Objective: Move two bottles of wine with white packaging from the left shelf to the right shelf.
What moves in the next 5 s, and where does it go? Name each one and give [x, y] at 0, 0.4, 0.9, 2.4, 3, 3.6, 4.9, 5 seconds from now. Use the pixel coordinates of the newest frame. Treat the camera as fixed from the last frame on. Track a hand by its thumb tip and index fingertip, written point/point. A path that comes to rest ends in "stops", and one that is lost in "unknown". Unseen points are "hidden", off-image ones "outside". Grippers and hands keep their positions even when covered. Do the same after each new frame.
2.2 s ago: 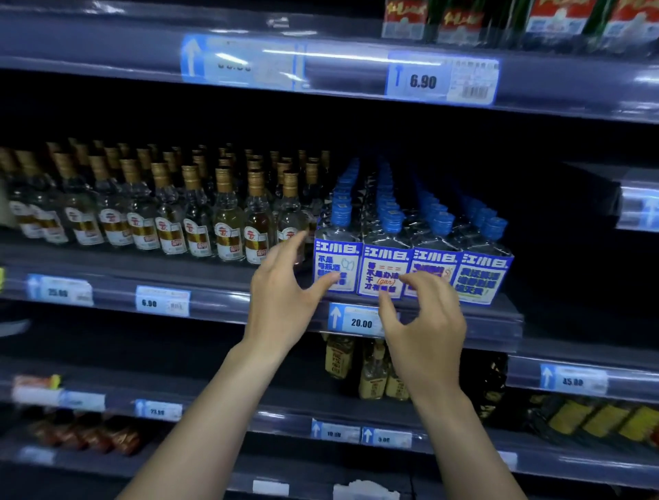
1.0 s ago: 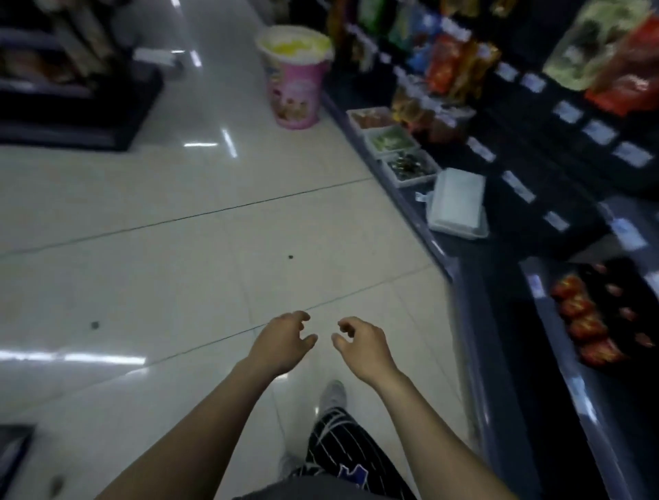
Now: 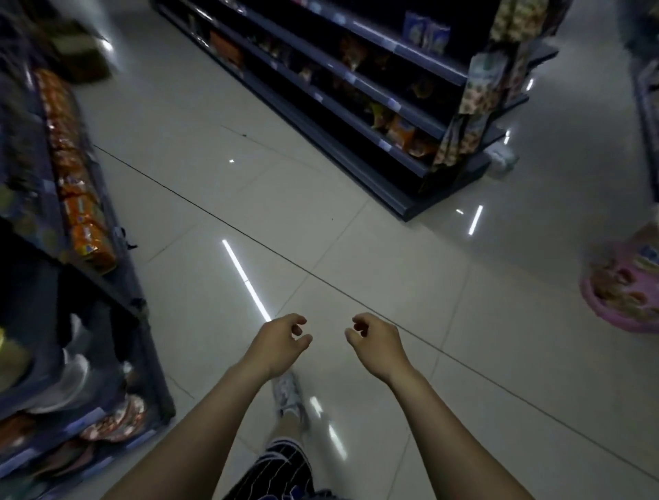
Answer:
white ceramic wine bottle with red ribbon: hidden hidden hidden outside outside outside outside [442, 6]
white ceramic wine bottle with red ribbon: hidden hidden hidden outside outside outside outside [427, 7]
left hand: [310, 335]/[305, 321] [285, 195]/[282, 191] [285, 98]/[281, 99] outside outside outside [419, 9]/[440, 0] [420, 22]/[444, 18]
right hand: [346, 331]/[352, 322] [319, 191]/[325, 189] [312, 98]/[319, 102] outside outside outside [422, 2]/[429, 7] [421, 27]/[426, 29]

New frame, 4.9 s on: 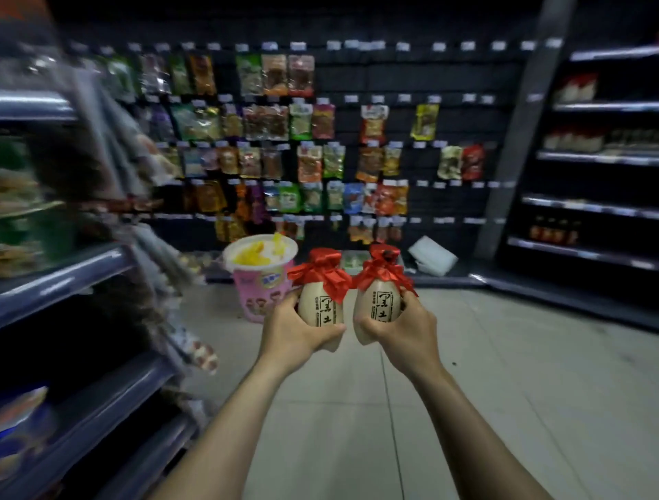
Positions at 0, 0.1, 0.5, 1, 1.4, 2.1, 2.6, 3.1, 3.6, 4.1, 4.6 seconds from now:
white ceramic wine bottle with red ribbon: [320, 297] [352, 297] [422, 276] [476, 251] [515, 223] [547, 195] [559, 174] [571, 152] [561, 141] [551, 140] [549, 142]
white ceramic wine bottle with red ribbon: [378, 295] [410, 299] [471, 279] [515, 254] [555, 223] [578, 193] [585, 171] [593, 148] [581, 137] [569, 136] [567, 138]
left hand: [342, 332]/[321, 305] [373, 329]/[351, 303] [440, 292]/[424, 277] [489, 260]/[478, 251] [528, 229]/[516, 224] [557, 200]/[550, 194] [571, 176]/[563, 173] [582, 155]/[575, 150] [573, 143]/[565, 140] [561, 142]/[555, 137] [560, 143]/[553, 138]
right hand: [360, 318]/[383, 305] [390, 323]/[412, 310] [455, 295]/[474, 289] [500, 264]/[516, 263] [542, 232]/[556, 232] [567, 200]/[578, 199] [576, 177]/[585, 177] [584, 154]/[593, 153] [573, 142]/[581, 142] [561, 142]/[570, 141] [559, 145]/[569, 142]

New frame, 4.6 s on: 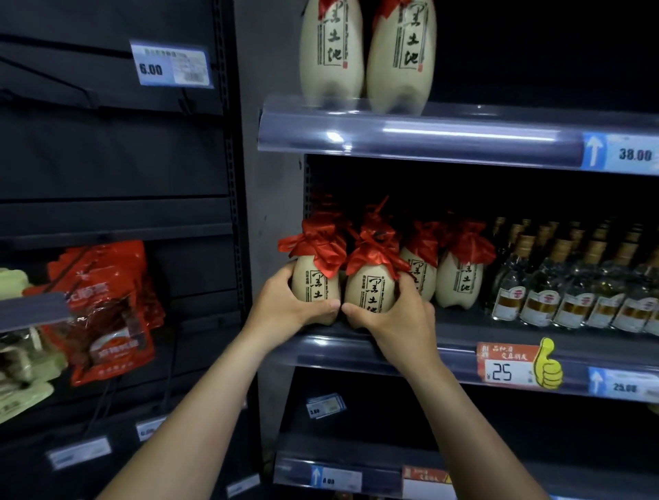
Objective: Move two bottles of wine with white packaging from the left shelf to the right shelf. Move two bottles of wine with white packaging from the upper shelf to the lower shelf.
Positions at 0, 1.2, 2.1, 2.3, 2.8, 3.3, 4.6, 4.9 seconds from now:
left hand: [343, 305]/[321, 269] [319, 329]/[290, 286] unknown
right hand: [343, 306]/[380, 286] [386, 332]/[408, 296] outside unknown

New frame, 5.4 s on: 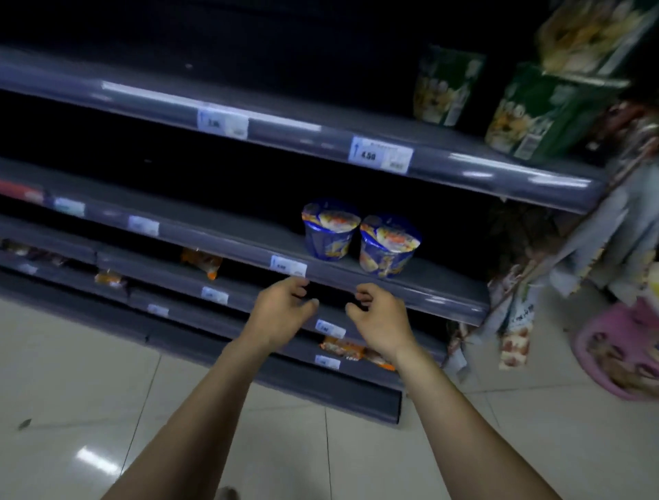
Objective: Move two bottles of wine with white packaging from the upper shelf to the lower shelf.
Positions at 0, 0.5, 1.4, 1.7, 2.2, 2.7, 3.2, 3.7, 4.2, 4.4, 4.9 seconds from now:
left hand: [315, 301]/[306, 283] [291, 188]/[293, 161] outside outside outside outside unknown
right hand: [350, 305]/[358, 288] [318, 189]/[337, 173] outside outside outside outside unknown

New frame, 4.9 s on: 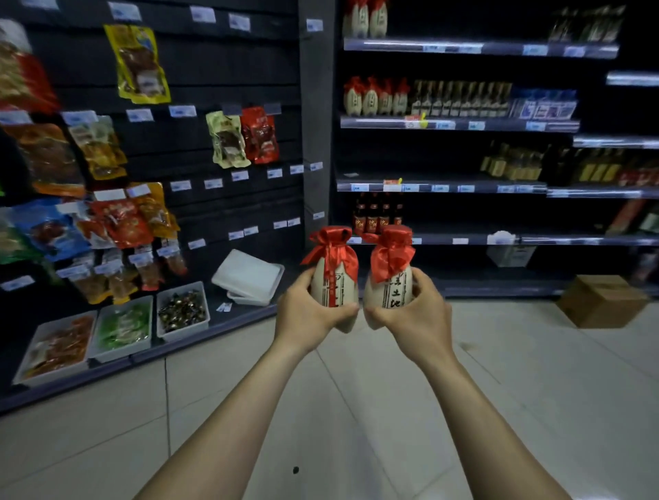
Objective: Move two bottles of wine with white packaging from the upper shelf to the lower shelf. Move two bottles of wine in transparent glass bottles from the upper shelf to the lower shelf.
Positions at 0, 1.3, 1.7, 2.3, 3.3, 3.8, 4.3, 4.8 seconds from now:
white ceramic wine bottle with red ribbon: [335, 278] [408, 126] [407, 98] [397, 91] [391, 97] [392, 96] [391, 96] hidden
white ceramic wine bottle with red ribbon: [389, 278] [430, 129] [424, 100] [411, 92] [405, 97] [405, 97] [406, 97] hidden
left hand: [360, 308]/[333, 278] [416, 139]/[403, 128] [415, 110]/[402, 99] [403, 103]/[394, 96] [394, 112]/[378, 101] [394, 113]/[380, 102] [384, 135]/[381, 128] [348, 217]/[337, 216]
right hand: [367, 314]/[390, 280] [422, 145]/[429, 133] [416, 116]/[423, 102] [403, 105]/[414, 92] [400, 111]/[408, 98] [400, 112]/[409, 98] [396, 131]/[396, 124] [354, 212]/[349, 210]

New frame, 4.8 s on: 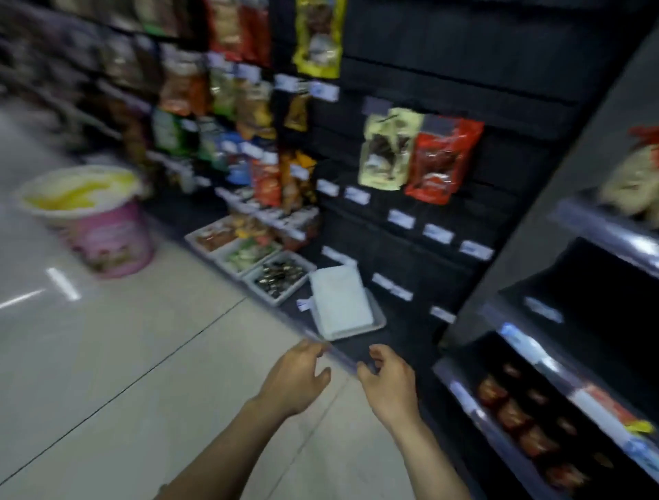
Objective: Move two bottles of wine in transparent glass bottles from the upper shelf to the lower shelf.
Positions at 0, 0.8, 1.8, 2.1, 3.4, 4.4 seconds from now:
left hand: [328, 368]/[327, 345] outside unknown
right hand: [360, 372]/[368, 358] outside unknown

